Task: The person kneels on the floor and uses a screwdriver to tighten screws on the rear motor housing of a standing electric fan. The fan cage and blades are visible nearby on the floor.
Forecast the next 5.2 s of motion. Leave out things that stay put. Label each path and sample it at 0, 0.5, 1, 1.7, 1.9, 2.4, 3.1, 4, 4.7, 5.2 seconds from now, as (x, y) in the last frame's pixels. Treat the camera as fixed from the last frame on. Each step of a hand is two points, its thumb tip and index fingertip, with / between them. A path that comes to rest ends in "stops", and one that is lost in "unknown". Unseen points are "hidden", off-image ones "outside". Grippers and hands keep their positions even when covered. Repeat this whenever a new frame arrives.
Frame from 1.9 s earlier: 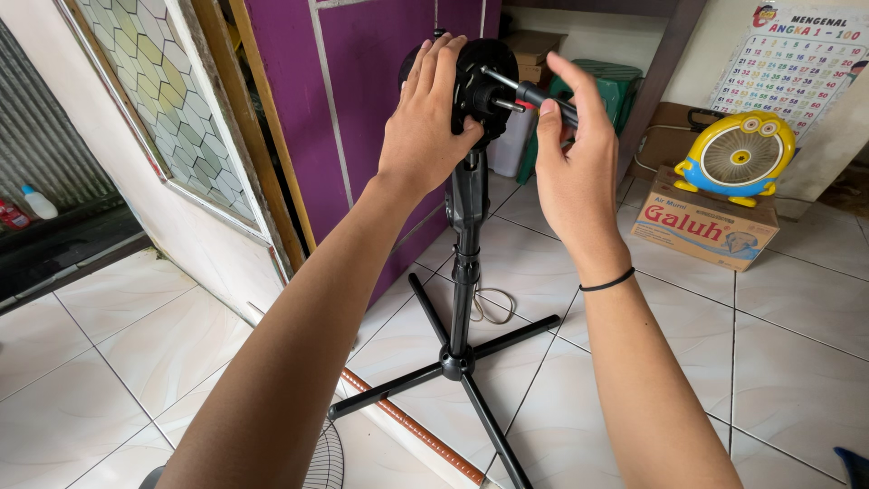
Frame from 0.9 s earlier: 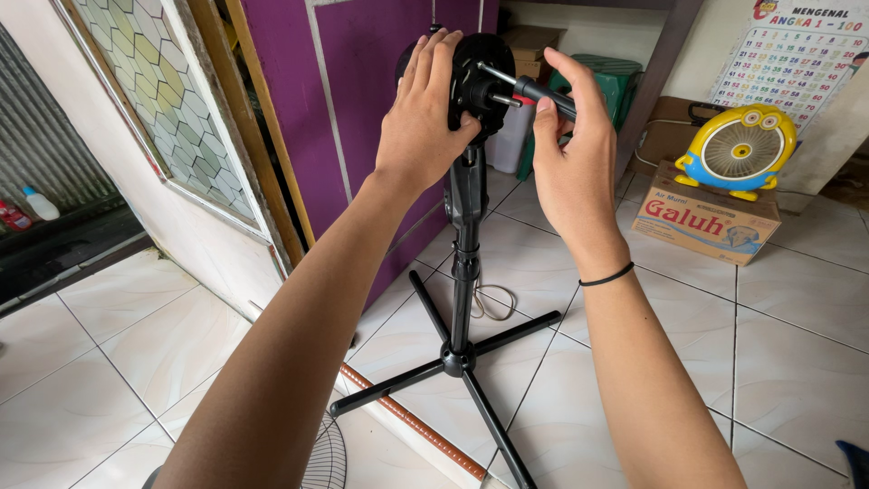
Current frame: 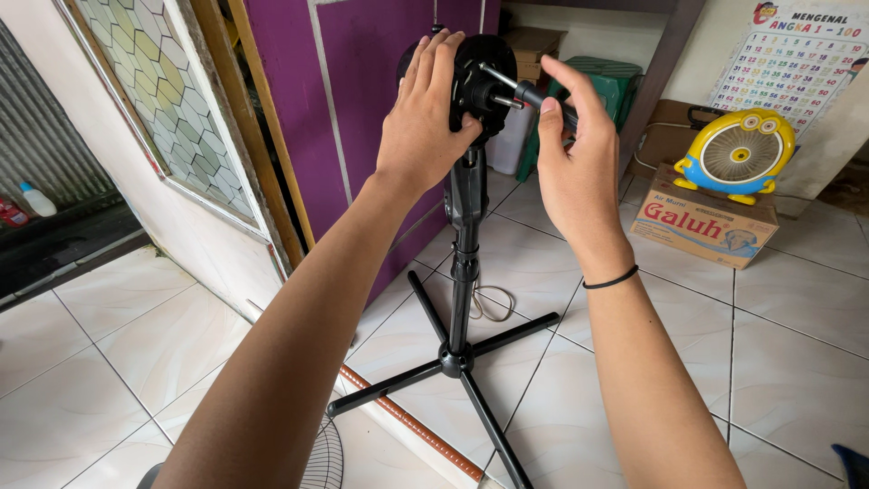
right hand: (543, 99)/(543, 61) (545, 92)/(538, 64) (544, 93)/(543, 61) (547, 93)/(544, 64) (547, 94)/(544, 59) (543, 98)/(536, 74) (541, 99)/(535, 81) (553, 87)/(548, 56) (544, 90)/(531, 78) (539, 101)/(536, 69)

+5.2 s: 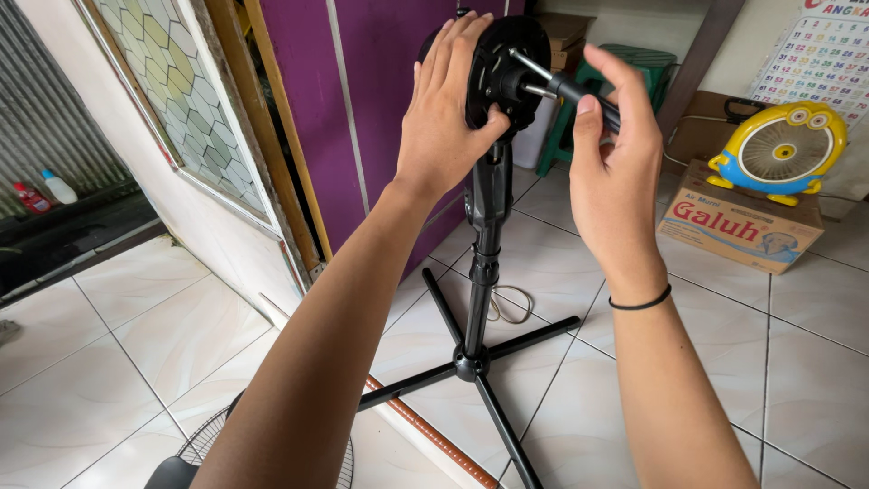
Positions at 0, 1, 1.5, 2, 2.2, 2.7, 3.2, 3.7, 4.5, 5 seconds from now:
black-handled screwdriver: (566, 88) (582, 62) (576, 64) (577, 61) (577, 63) (579, 73) (584, 64) (581, 63) (576, 77) (577, 71)
right hand: (584, 101)/(582, 63) (595, 65)/(589, 35) (589, 54)/(585, 47) (587, 52)/(585, 46) (588, 62)/(586, 49) (592, 59)/(586, 51) (599, 61)/(588, 46) (590, 65)/(586, 50) (586, 68)/(585, 62) (587, 68)/(586, 54)

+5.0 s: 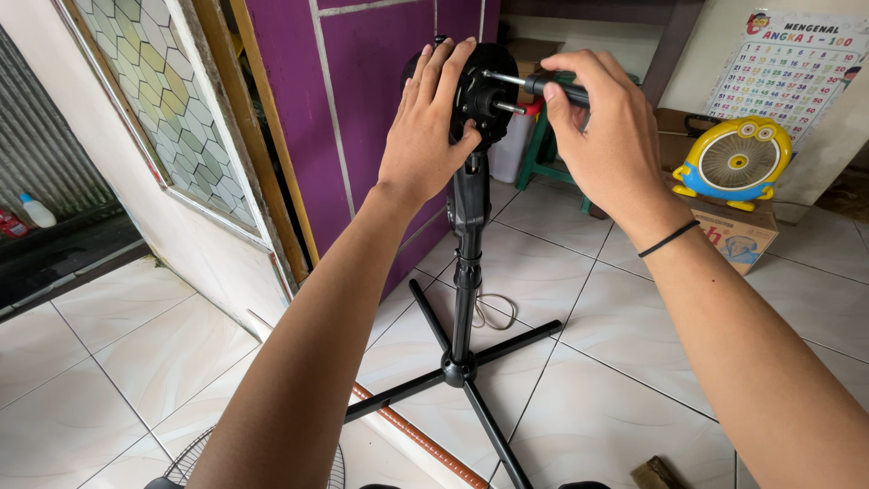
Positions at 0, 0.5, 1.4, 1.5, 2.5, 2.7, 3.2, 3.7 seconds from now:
right hand: (545, 83)/(545, 72) (542, 95)/(543, 80) (546, 82)/(543, 73) (544, 88)/(543, 68) (524, 90)/(511, 74) (524, 92)/(505, 76) (521, 92)/(495, 82) (513, 87)/(496, 66)

